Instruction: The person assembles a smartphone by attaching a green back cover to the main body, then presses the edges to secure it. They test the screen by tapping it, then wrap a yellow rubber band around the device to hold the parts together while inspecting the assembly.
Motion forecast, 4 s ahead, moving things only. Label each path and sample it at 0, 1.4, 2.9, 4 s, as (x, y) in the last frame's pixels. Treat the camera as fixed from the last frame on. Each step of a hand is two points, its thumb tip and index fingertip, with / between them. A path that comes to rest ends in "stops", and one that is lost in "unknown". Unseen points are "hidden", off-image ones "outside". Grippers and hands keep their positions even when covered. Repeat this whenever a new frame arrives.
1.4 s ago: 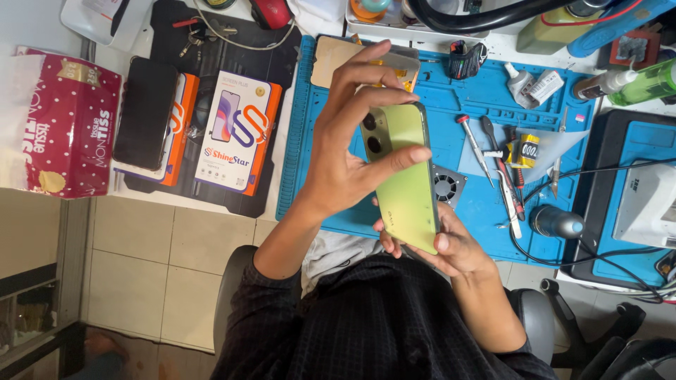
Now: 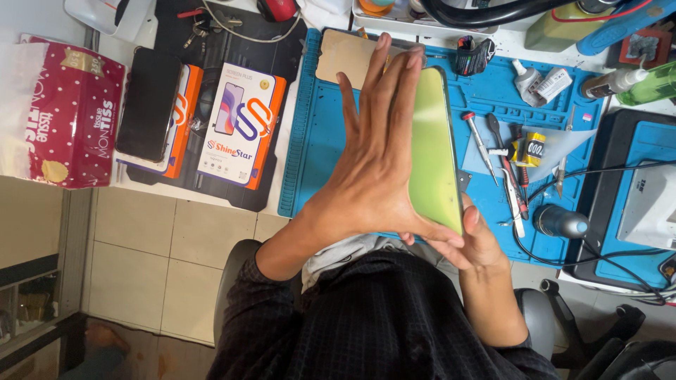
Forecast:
green smartphone: (433, 153) (538, 169) (463, 177) (442, 159)
left hand: (465, 234)/(410, 61) (457, 245)/(465, 150) (414, 139)/(425, 129) (374, 137)/(372, 119)
right hand: (480, 216)/(413, 196) (545, 253)/(482, 150) (522, 221)/(421, 222) (517, 157)/(493, 157)

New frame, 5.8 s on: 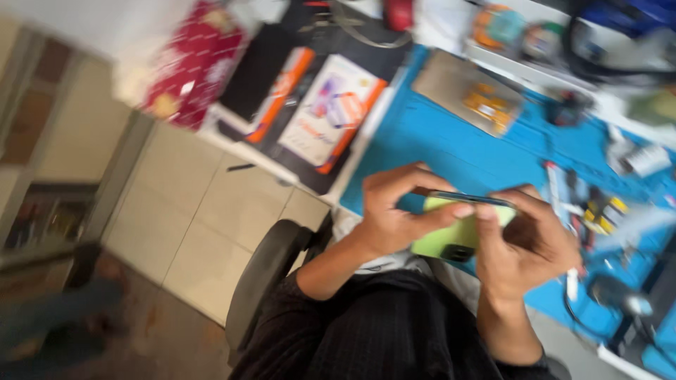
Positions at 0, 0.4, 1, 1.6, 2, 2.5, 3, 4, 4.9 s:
green smartphone: (456, 225) (358, 212) (283, 207) (312, 183) (355, 180) (395, 177) (381, 179) (421, 191) (425, 209)
left hand: (464, 209)/(448, 186) (343, 172)/(341, 164) (237, 165)/(247, 158) (283, 170)/(263, 139) (339, 190)/(304, 116) (387, 194)/(356, 106) (356, 159)/(340, 100) (413, 178)/(403, 115) (412, 175)/(420, 135)
right hand: (484, 198)/(498, 190) (381, 158)/(381, 153) (300, 191)/(297, 147) (331, 164)/(347, 135) (377, 159)/(396, 129) (426, 155)/(443, 125) (473, 141)/(471, 154) (437, 188)/(483, 122) (473, 158)/(478, 162)

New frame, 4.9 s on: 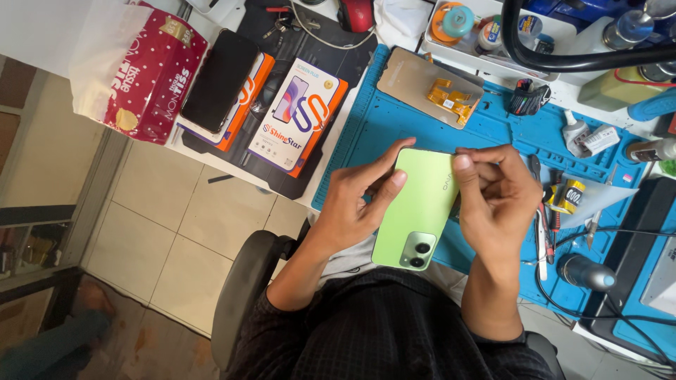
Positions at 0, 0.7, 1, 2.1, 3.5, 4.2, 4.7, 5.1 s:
green smartphone: (417, 209) (416, 203) (422, 186) (431, 201) (418, 213) (441, 188) (452, 181) (474, 180)
left hand: (404, 176)/(410, 137) (395, 168)/(394, 128) (407, 191)/(389, 124) (422, 194)/(411, 149) (412, 166)/(414, 151) (422, 205)/(407, 126) (436, 192)/(427, 149) (459, 192)/(449, 146)
right hand: (461, 157)/(465, 161) (442, 190)/(457, 144) (440, 185)/(462, 137) (468, 154)/(473, 145) (460, 169)/(460, 159) (472, 189)/(512, 141) (473, 188)/(528, 143) (485, 191)/(541, 149)

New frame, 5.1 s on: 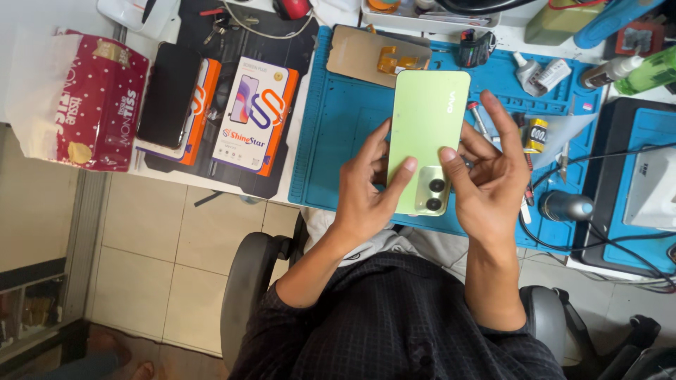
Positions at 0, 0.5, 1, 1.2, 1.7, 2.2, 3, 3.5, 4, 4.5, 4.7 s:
green smartphone: (427, 142) (463, 125) (500, 115) (512, 116) (357, 132) (375, 175) (299, 151) (349, 168) (413, 135) (369, 116) (363, 115)
small black cooling fan: hidden hidden hidden hidden (445, 170) (478, 114) (415, 118) (406, 113) stops
left hand: (414, 158)/(394, 113) (421, 172)/(415, 130) (425, 158)/(427, 128) (437, 168)/(434, 128) (298, 136)/(308, 120) (324, 164)/(336, 152) (280, 116)/(254, 88) (306, 102)/(343, 77) (357, 98)/(411, 89) (334, 108)/(363, 89) (328, 107)/(357, 90)
right hand: (442, 151)/(488, 94) (479, 137)/(523, 96) (505, 140)/(559, 111) (514, 143)/(584, 119) (436, 195)/(455, 143) (473, 145)/(506, 72) (401, 143)/(420, 89) (385, 173)/(382, 143) (425, 182)/(435, 165) (370, 255)/(360, 250) (351, 290)/(329, 271)

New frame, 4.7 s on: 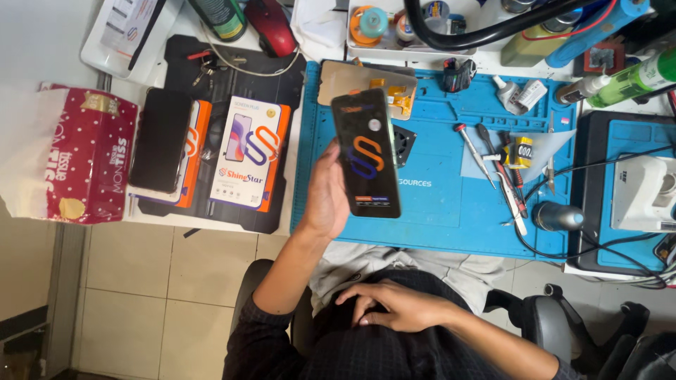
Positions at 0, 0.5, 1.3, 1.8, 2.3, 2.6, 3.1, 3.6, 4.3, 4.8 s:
green smartphone: (367, 153) (369, 161) (317, 148) (308, 152) (301, 151) (299, 148) (295, 140) (319, 151) (393, 160) (390, 156)
bunch of yellow rubber bands: hidden hidden hidden hidden hidden hidden hidden (290, 26) (442, 173) (445, 168)
left hand: (334, 148)/(359, 131) (340, 153)/(361, 136) (296, 150)/(308, 130) (285, 152)/(296, 131) (280, 146)/(298, 133) (278, 145)/(294, 129) (276, 137)/(284, 117) (297, 150)/(310, 134) (378, 162)/(390, 141) (382, 160)/(388, 137)
right hand: (363, 322)/(340, 304) (371, 319)/(347, 306) outside outside outside outside unknown

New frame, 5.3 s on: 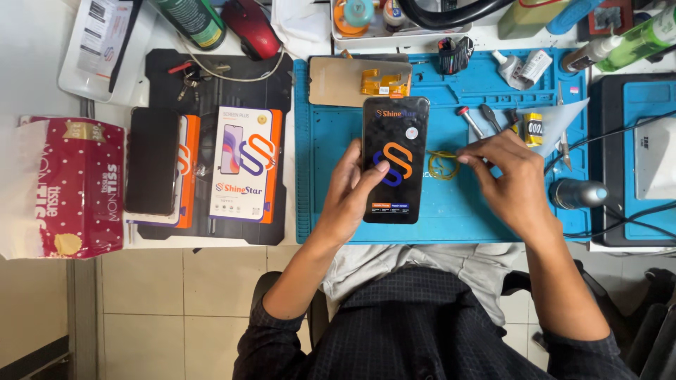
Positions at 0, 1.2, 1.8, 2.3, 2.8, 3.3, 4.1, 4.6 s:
green smartphone: (393, 159) (415, 183) (391, 174) (389, 169) (404, 187) (392, 178) (346, 148) (365, 162)
yellow rubber band: (445, 155) (452, 146) (416, 172) (412, 166) (426, 186) (409, 178) (356, 148) (380, 161)
left hand: (385, 164)/(389, 143) (415, 188)/(405, 147) (395, 176)/(377, 137) (395, 172)/(374, 133) (408, 188)/(393, 143) (394, 178)/(382, 144) (308, 132)/(356, 112) (318, 141)/(398, 146)
right hand: (464, 157)/(463, 151) (426, 174)/(511, 81) (400, 237)/(419, 181) (409, 222)/(452, 187) (450, 143)/(452, 124) (425, 182)/(436, 106) (460, 148)/(455, 141) (465, 137)/(467, 129)

